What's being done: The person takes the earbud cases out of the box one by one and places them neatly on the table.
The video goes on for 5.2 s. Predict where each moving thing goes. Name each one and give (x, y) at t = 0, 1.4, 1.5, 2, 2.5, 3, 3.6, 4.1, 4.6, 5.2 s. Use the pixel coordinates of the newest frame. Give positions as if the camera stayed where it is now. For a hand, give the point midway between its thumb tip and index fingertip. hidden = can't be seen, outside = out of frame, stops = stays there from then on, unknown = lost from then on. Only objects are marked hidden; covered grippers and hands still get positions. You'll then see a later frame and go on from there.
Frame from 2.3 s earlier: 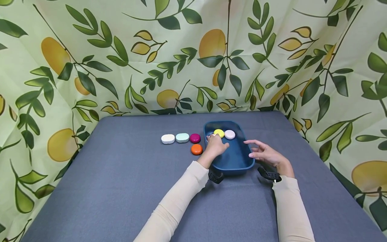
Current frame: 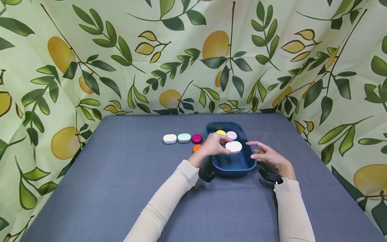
white oval earbud case: (233, 147) (190, 146) (188, 147) (185, 149) stops
left hand: (235, 148) (189, 147) (187, 148) (185, 150) (184, 149) (186, 144) (193, 144) (200, 143) (225, 138) (228, 132)

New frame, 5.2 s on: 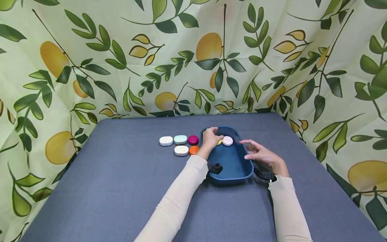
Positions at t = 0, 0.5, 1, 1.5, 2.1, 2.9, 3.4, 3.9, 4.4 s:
yellow round earbud case: (218, 141) (218, 141) (218, 144) (218, 144) (221, 142) (209, 140) (193, 143) (177, 143) (168, 148)
left hand: (223, 133) (222, 139) (222, 144) (222, 145) (226, 142) (213, 140) (197, 144) (179, 144) (171, 148)

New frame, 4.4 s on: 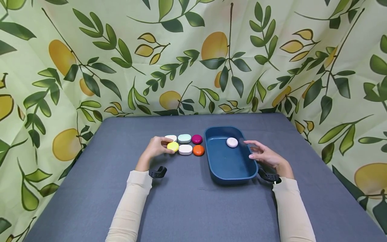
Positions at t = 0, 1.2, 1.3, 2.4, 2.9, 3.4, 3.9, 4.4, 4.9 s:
left hand: (175, 147) (171, 150) (171, 150) (204, 140) (227, 140) (239, 139) (239, 136) (238, 144) (238, 148)

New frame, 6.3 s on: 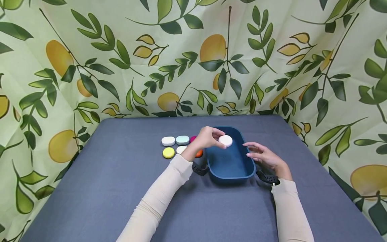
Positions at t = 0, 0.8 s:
pale pink round earbud case: (226, 141) (197, 150)
left hand: (228, 142) (199, 152)

